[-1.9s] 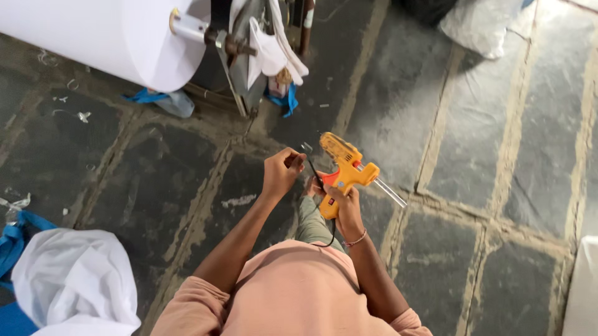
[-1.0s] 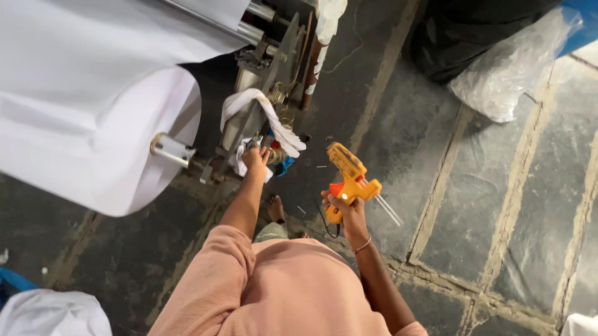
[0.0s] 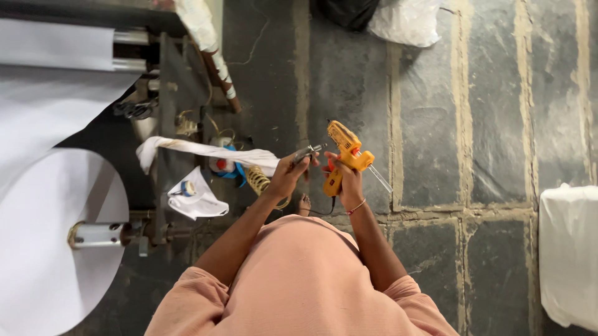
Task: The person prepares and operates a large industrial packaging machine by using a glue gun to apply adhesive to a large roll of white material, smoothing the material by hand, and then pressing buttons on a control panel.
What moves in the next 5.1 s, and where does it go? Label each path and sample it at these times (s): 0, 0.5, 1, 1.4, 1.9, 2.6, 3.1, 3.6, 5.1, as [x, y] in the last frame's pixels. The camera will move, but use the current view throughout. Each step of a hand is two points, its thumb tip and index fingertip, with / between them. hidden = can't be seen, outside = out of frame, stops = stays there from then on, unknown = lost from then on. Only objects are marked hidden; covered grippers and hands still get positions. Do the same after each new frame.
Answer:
orange hot glue gun: [347, 153] [343, 162] [336, 166] [334, 166] [335, 165] [333, 168] stops
metal air blow gun with coiled hose: [302, 155] [312, 163] [316, 164] [316, 162] [315, 168] [316, 166] [317, 165] [315, 168] [313, 171]
left hand: [308, 159]/[317, 155] [317, 167]/[310, 171] [322, 168]/[312, 171] [321, 167]/[312, 170] [320, 172]/[311, 174] [320, 170]/[311, 174] [322, 170]/[311, 174] [320, 172]/[310, 175] [318, 175]/[309, 180]
right hand: [335, 160]/[335, 154] [328, 172]/[331, 163] [323, 176]/[327, 170] [320, 175]/[324, 169] [323, 175]/[324, 172] [321, 180]/[323, 173] [321, 179]/[322, 172] [321, 180]/[323, 174] [320, 183]/[321, 177]

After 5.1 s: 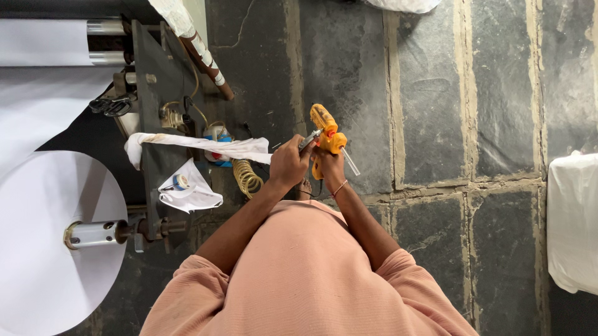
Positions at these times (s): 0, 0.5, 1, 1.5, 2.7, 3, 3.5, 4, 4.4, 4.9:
orange hot glue gun: [327, 134] [327, 135] [330, 131] [334, 121] [335, 141] [328, 147] [353, 111] [344, 105] [339, 116] [348, 122]
metal air blow gun with coiled hose: [307, 140] [307, 141] [309, 140] [307, 138] [285, 131] [286, 130] [292, 139] [295, 139] [295, 134] [285, 126]
left hand: [314, 143]/[305, 149] [315, 143]/[306, 149] [314, 143]/[305, 148] [313, 142]/[304, 147] [293, 133]/[285, 143] [293, 131]/[286, 142] [299, 140]/[291, 148] [301, 142]/[293, 150] [302, 137]/[294, 145] [292, 129]/[284, 139]
right hand: [317, 147]/[317, 141] [316, 147]/[317, 142] [316, 143]/[319, 138] [335, 135]/[344, 125] [334, 152]/[336, 141] [332, 154]/[337, 142] [344, 113]/[342, 111] [341, 124]/[355, 110] [340, 134]/[347, 123] [344, 139]/[339, 124]

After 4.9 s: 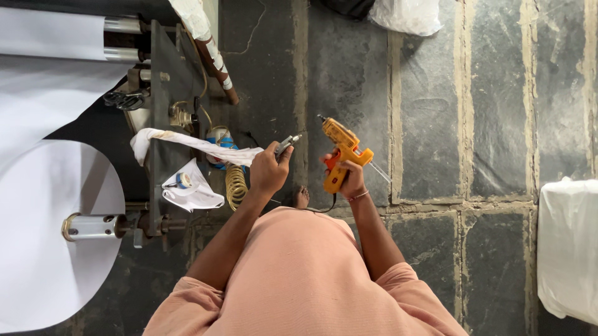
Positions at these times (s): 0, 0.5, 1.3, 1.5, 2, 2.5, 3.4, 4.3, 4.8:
orange hot glue gun: [345, 149] [331, 137] [311, 119] [301, 110] [281, 112] [269, 113] [107, 245] outside outside
metal air blow gun with coiled hose: [285, 145] [277, 135] [260, 134] [263, 134] [189, 127] [194, 117] hidden hidden hidden
left hand: [292, 147]/[283, 156] [282, 136]/[275, 146] [264, 135]/[262, 141] [264, 139]/[259, 131] [187, 119]/[194, 120] [208, 119]/[225, 121] [58, 242]/[65, 239] outside outside
right hand: [339, 164]/[336, 150] [328, 154]/[322, 139] [309, 136]/[302, 122] [300, 129]/[293, 114] [282, 131]/[275, 115] [266, 133]/[262, 116] [133, 231]/[108, 214] outside outside

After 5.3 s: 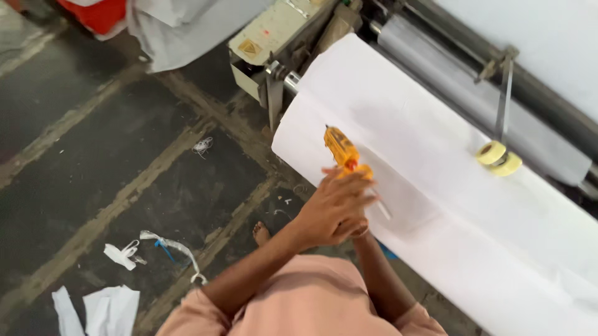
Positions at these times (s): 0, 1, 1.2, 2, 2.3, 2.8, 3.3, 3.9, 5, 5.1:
orange hot glue gun: [347, 159] [317, 124] [318, 125] [317, 124] [316, 122] [316, 121] [315, 119] [312, 108] [317, 115] [316, 114]
left hand: [356, 206]/[365, 187] [338, 156]/[349, 147] [336, 159]/[343, 153] [335, 156]/[336, 146] [334, 153]/[334, 143] [334, 152]/[334, 143] [334, 145]/[331, 135] [337, 144]/[333, 141] [336, 145]/[329, 145] [336, 145]/[329, 144]
right hand: [359, 212]/[347, 174] [313, 162]/[322, 149] [310, 162]/[320, 149] [308, 165]/[322, 150] [310, 162]/[326, 149] [309, 158]/[324, 145] [306, 157]/[323, 144] [302, 139]/[311, 128] [309, 150]/[325, 136] [307, 150]/[323, 136]

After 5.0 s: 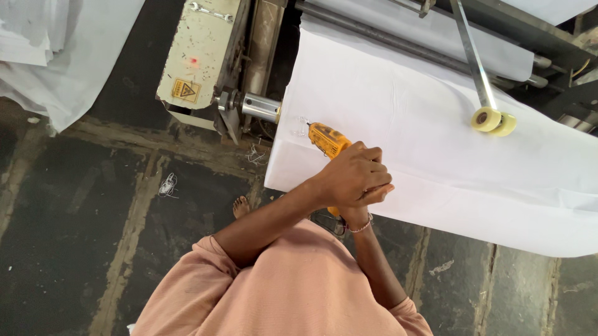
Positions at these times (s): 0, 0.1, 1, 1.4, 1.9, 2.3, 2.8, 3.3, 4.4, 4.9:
orange hot glue gun: [335, 146] [333, 145] [368, 172] [369, 174] [366, 174] [382, 175] [405, 178] [415, 179] [434, 180] [448, 186]
left hand: [391, 190]/[377, 188] [389, 189]/[376, 186] [424, 227]/[405, 217] [422, 225]/[410, 219] [421, 221]/[404, 216] [438, 239]/[412, 224] [466, 231]/[450, 227] [473, 231]/[461, 228] [488, 231]/[490, 224] [509, 230]/[520, 228]
right hand: [332, 178]/[345, 157] [330, 179]/[341, 158] [357, 205]/[368, 186] [358, 206]/[367, 189] [356, 202]/[362, 189] [367, 201]/[372, 189] [385, 206]/[393, 191] [392, 206]/[398, 195] [413, 204]/[421, 191] [430, 209]/[438, 195]

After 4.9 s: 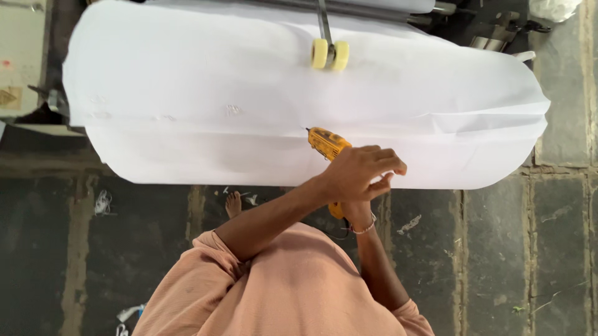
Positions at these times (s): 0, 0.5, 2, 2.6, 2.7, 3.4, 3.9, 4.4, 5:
orange hot glue gun: [334, 148] [345, 152] [371, 138] [373, 141] [372, 142] [411, 149] [441, 145] [438, 146] [464, 157]
left hand: [392, 179]/[399, 174] [403, 181]/[409, 177] [424, 168]/[430, 170] [425, 173]/[431, 173] [425, 172]/[432, 171] [468, 193]/[478, 190] [498, 189]/[498, 191] [487, 185]/[487, 191] [508, 192]/[495, 152]
right hand: [337, 176]/[341, 158] [346, 174]/[352, 157] [366, 162]/[377, 147] [369, 165]/[378, 150] [371, 166]/[380, 151] [403, 174]/[414, 159] [428, 173]/[442, 158] [427, 177]/[439, 162] [436, 179]/[465, 162]

